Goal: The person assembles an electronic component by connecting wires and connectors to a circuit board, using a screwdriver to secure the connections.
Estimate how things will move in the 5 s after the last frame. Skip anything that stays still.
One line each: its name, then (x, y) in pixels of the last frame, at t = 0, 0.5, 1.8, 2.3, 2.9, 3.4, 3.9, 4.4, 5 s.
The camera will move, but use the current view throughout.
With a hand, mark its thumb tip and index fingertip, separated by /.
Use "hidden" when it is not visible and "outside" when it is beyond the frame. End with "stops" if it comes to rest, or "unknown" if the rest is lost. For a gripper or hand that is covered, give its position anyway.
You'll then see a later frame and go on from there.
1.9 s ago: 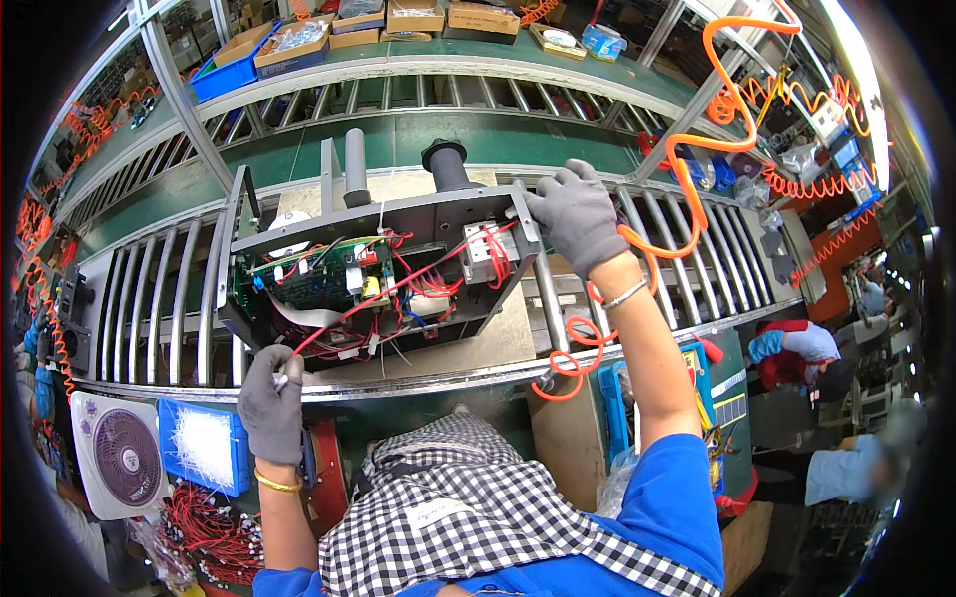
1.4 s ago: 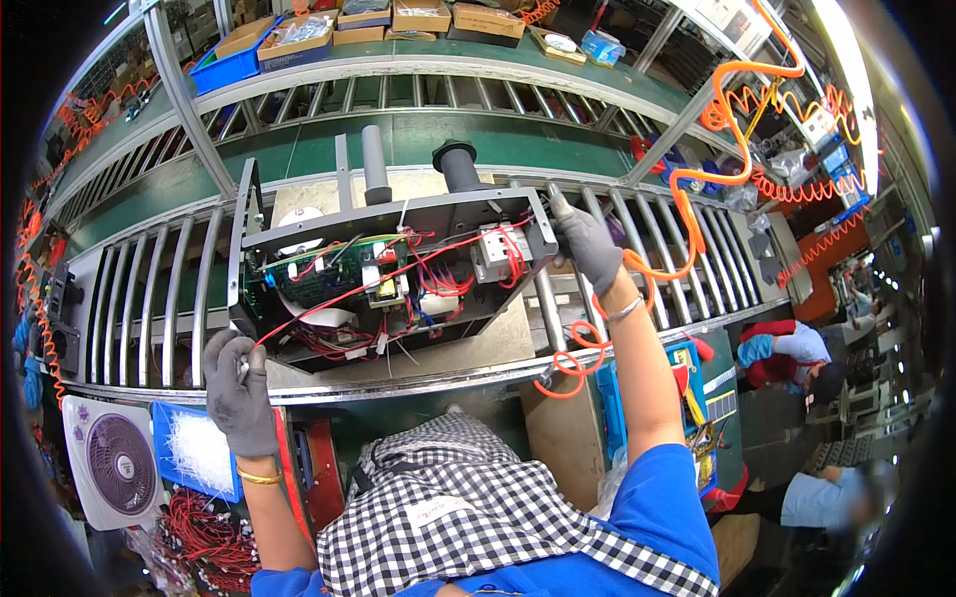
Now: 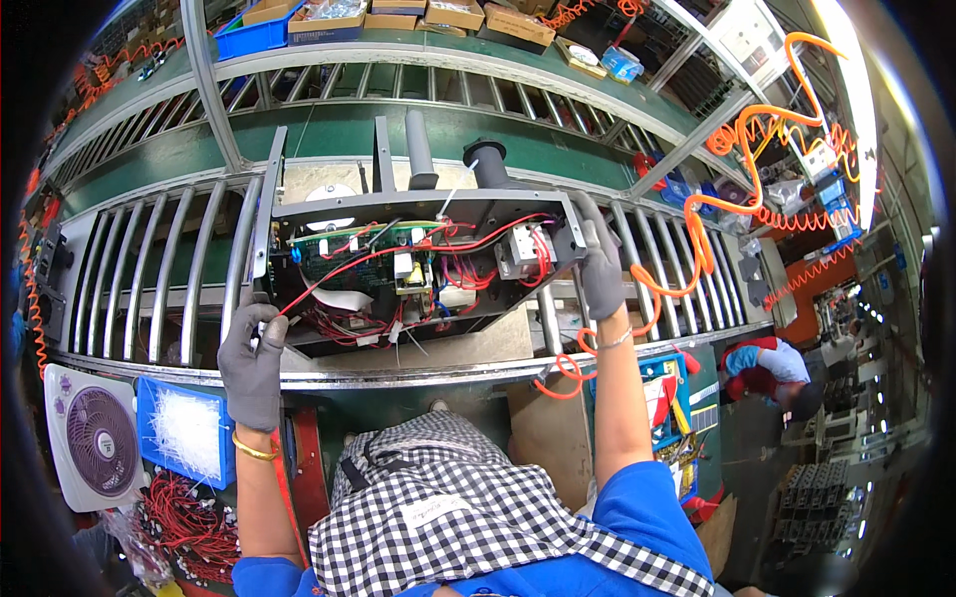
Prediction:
open black machine chassis with circuit boards: (414, 270) (413, 268) (399, 254) stops
red wire with white connector: (385, 254) (393, 274) (442, 301) (470, 310) (516, 313) (460, 255) (446, 259) (445, 258) (428, 268)
thin white screwdriver: (257, 336) (257, 380) (390, 426) (397, 426) (396, 343) (399, 325) (402, 294) (407, 299) (338, 406)
left hand: (282, 320)/(276, 320) (276, 366)/(271, 362) (404, 401)/(408, 396) (413, 403)/(418, 394) (420, 334)/(409, 302) (424, 316)/(416, 287) (430, 280)/(428, 276) (426, 283)/(421, 279) (343, 370)/(340, 364)
right hand: (580, 224)/(570, 199) (556, 241)/(549, 242) (521, 321)/(539, 297) (428, 401)/(426, 396) (462, 366)/(463, 357) (472, 246)/(475, 233) (453, 253)/(448, 234) (456, 257)/(458, 243) (356, 363)/(347, 358)

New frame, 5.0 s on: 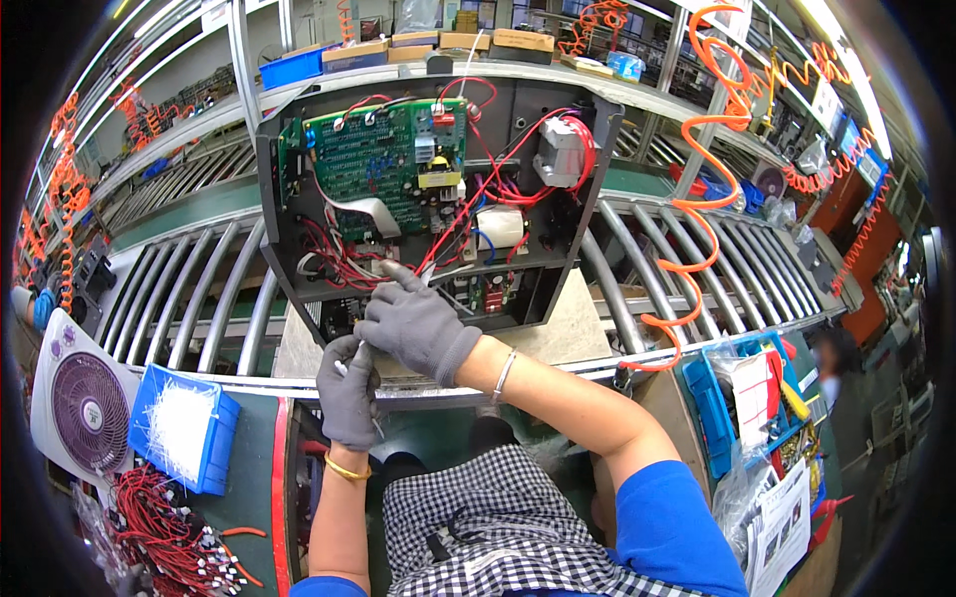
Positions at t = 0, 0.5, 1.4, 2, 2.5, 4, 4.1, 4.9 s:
red wire with white connector: (466, 209) (458, 234) (482, 208) (493, 192) (500, 196) (489, 200) stops
thin white screwdriver: (356, 396) (384, 362) (373, 334) (394, 355) (337, 323) (357, 334) (359, 334) (349, 331)
left hand: (364, 343)/(362, 341) (407, 337)/(405, 327) (396, 306)/(396, 294) (382, 275)/(403, 292) (376, 285)/(370, 277) (396, 305)/(395, 278) (396, 306)/(396, 279) (392, 298)/(379, 263)
right hand: (381, 333)/(370, 328) (421, 333)/(415, 320) (408, 297)/(407, 284) (413, 274)/(406, 262) (412, 258)/(410, 249) stops

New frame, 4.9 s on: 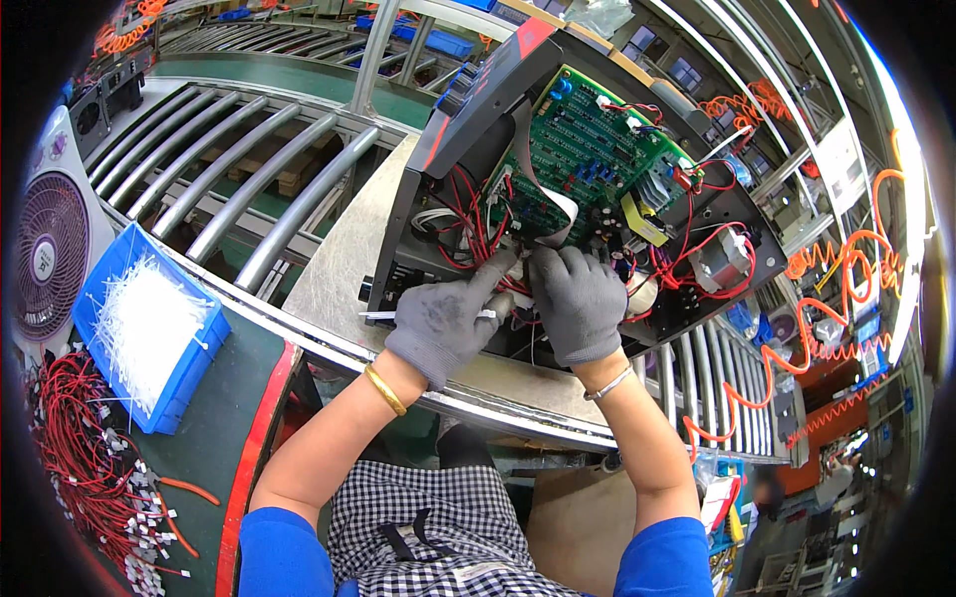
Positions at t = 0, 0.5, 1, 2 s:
red wire with white connector: (657, 272) (655, 271) (655, 269) (636, 288)
thin white screwdriver: (429, 315) (430, 312) (426, 314) (511, 313)
left hand: (501, 304)/(503, 258) (505, 301)/(504, 259) (501, 303)/(503, 262) (555, 320)/(558, 278)
right hand: (537, 269)/(544, 259) (541, 280)/(540, 251) (540, 282)/(534, 248) (653, 298)/(661, 279)

